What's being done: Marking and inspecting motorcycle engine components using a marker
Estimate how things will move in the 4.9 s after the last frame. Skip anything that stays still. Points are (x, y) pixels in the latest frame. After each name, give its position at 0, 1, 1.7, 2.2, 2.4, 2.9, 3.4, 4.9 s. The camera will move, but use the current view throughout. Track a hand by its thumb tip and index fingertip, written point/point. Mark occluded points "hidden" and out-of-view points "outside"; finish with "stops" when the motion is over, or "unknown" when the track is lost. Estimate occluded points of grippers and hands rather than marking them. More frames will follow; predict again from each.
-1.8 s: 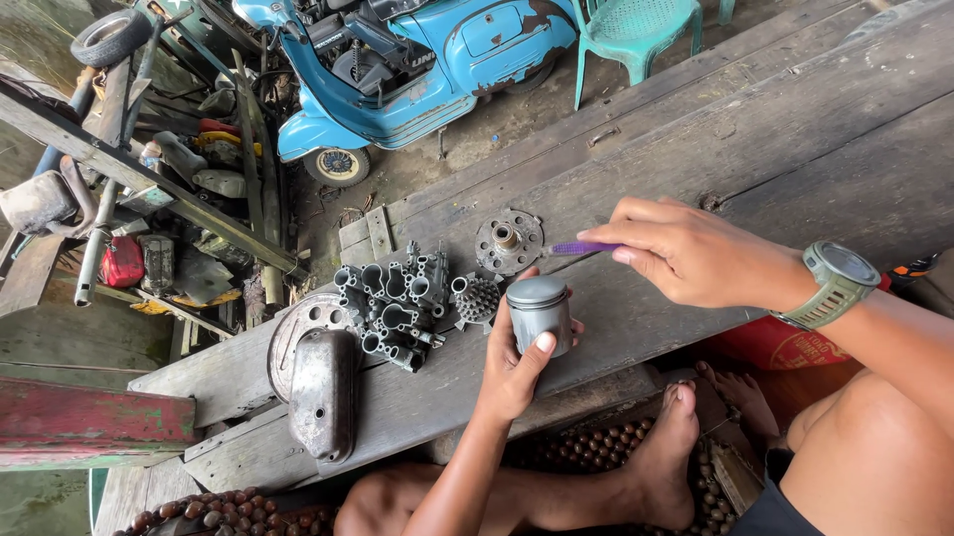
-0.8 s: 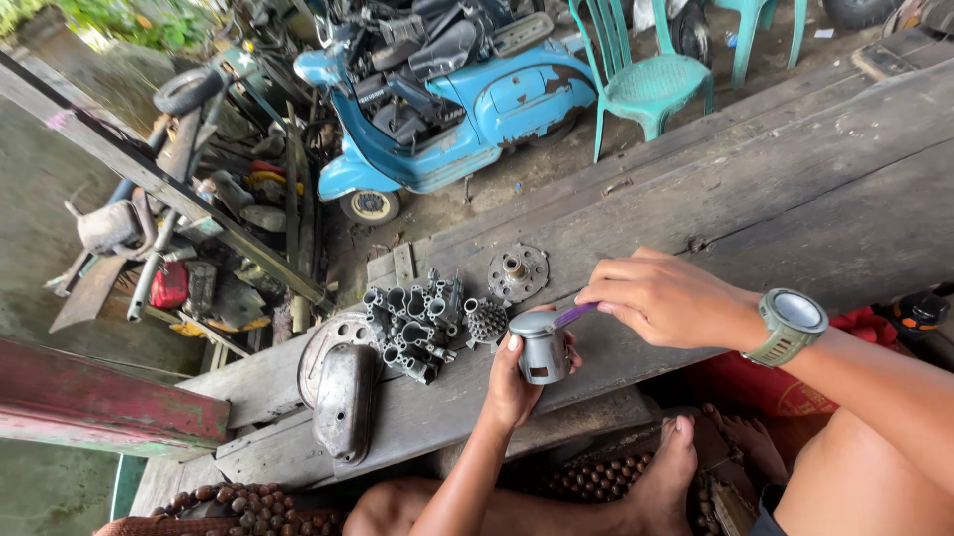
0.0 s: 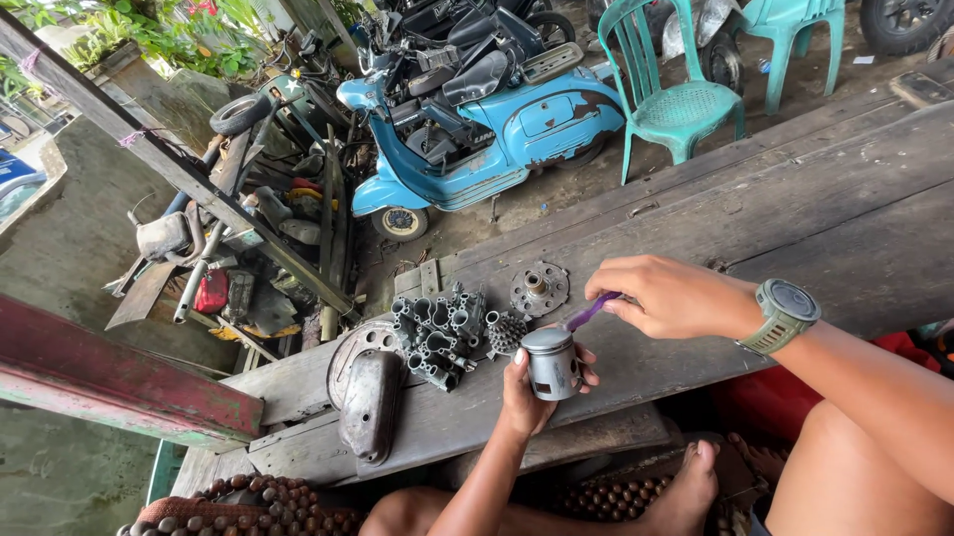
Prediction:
silver metal piston: (550, 363) (530, 359) (531, 356) (536, 353) (536, 349) (541, 339) (526, 341) (523, 353)
purple toothbrush: (605, 299) (569, 283) (559, 305) (571, 296) (577, 303) (580, 281) (572, 290) (580, 310)
left hand: (517, 353)/(575, 329) (488, 352)/(550, 324) (500, 348)/(545, 324) (507, 349)/(545, 319) (510, 348)/(542, 318) (530, 349)/(540, 306) (528, 348)/(525, 308) (496, 349)/(522, 308)
right hand: (606, 301)/(598, 307) (565, 288)/(558, 286) (567, 304)/(553, 303) (580, 302)/(562, 299) (584, 307)/(565, 303) (586, 288)/(567, 286) (578, 298)/(560, 295) (586, 313)/(572, 316)

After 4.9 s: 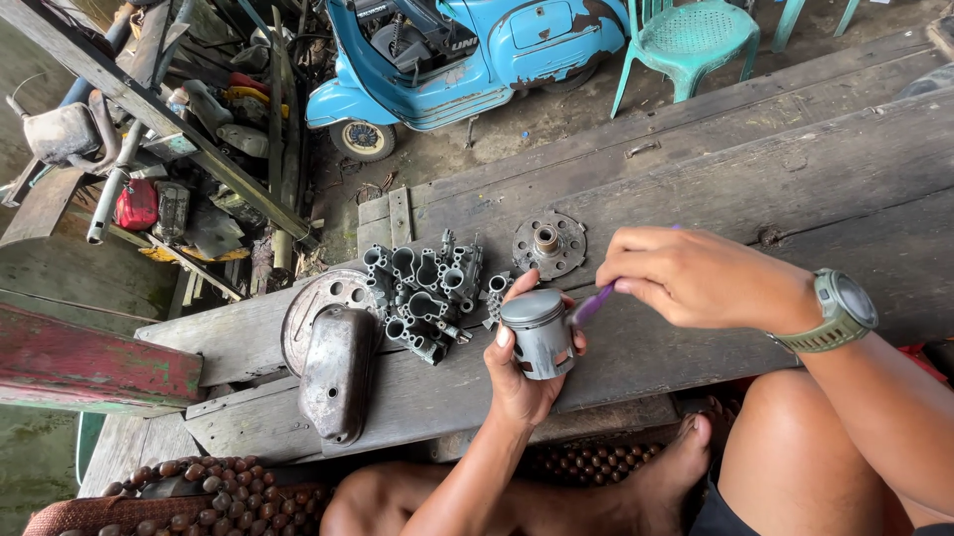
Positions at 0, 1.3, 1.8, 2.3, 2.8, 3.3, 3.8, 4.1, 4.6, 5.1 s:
silver metal piston: (538, 333) (522, 341) (529, 339) (532, 343) (537, 342) (546, 334) (551, 328) (546, 330) (557, 326) (549, 322)
purple toothbrush: (614, 284) (605, 299) (608, 297) (604, 299) (610, 280) (602, 285) (612, 259) stops
left hand: (507, 330)/(537, 275) (481, 324)/(547, 276) (490, 322)/(553, 280) (492, 327)/(548, 282) (498, 329)/(551, 280) (511, 324)/(552, 281) (535, 333)/(555, 276) (529, 334)/(559, 278) (576, 331)/(551, 274) (560, 319)/(548, 275)
right hand: (622, 290)/(602, 290) (612, 300)/(591, 296) (616, 297)/(596, 292) (611, 297)/(591, 293) (614, 285)/(597, 282) (611, 284)/(591, 281) (627, 265)/(599, 259) stops

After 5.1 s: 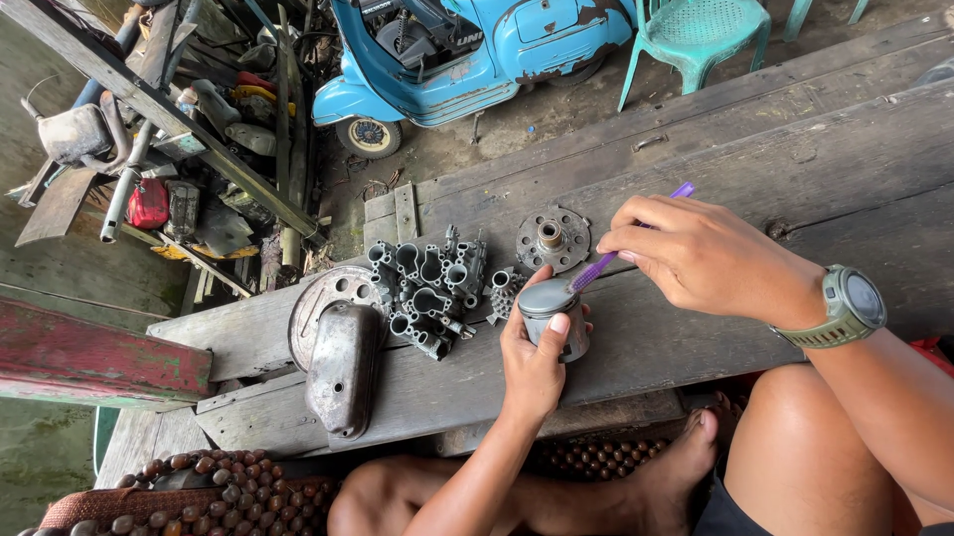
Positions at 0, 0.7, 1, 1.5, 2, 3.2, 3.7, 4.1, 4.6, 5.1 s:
purple toothbrush: (620, 249) (613, 259) (606, 269) (615, 257) (615, 251) outside (614, 432) (636, 332) (661, 214) (607, 231)
left hand: (564, 316)/(552, 271) (519, 317)/(556, 269) (522, 319)/(561, 271) (514, 313)/(556, 269) (521, 319)/(562, 274) (526, 310)/(555, 269) (533, 307)/(558, 265) (535, 309)/(561, 267) (527, 316)/(556, 271) (527, 308)/(558, 271)
right hand: (633, 255)/(605, 250) (625, 264)/(602, 259) (618, 272)/(596, 269) (627, 262)/(602, 259) (626, 261)/(602, 257) outside unknown

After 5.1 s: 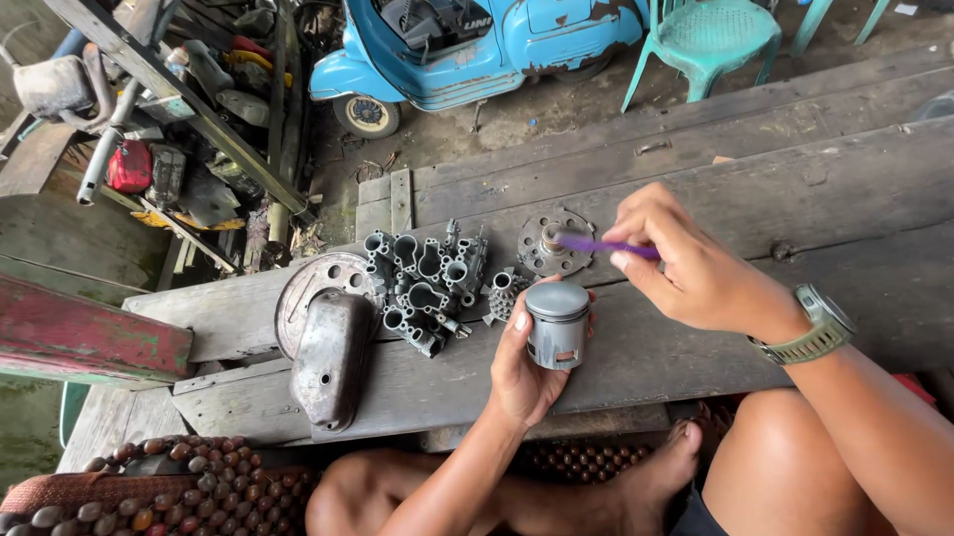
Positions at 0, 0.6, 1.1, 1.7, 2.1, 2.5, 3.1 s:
purple toothbrush: (614, 247) (606, 282) (612, 282) (602, 276) (594, 292) (602, 280) (604, 284)
left hand: (526, 318)/(559, 281) (524, 329)/(559, 287) (526, 327)/(562, 291) (526, 329)/(558, 287) (511, 326)/(561, 282) (507, 320)/(561, 281) (510, 316)/(556, 278)
right hand: (621, 251)/(617, 235) (621, 280)/(596, 279) (627, 288)/(599, 282) (602, 277)/(588, 287) (602, 285)/(586, 298) (606, 279)/(596, 287) (616, 288)/(596, 277)

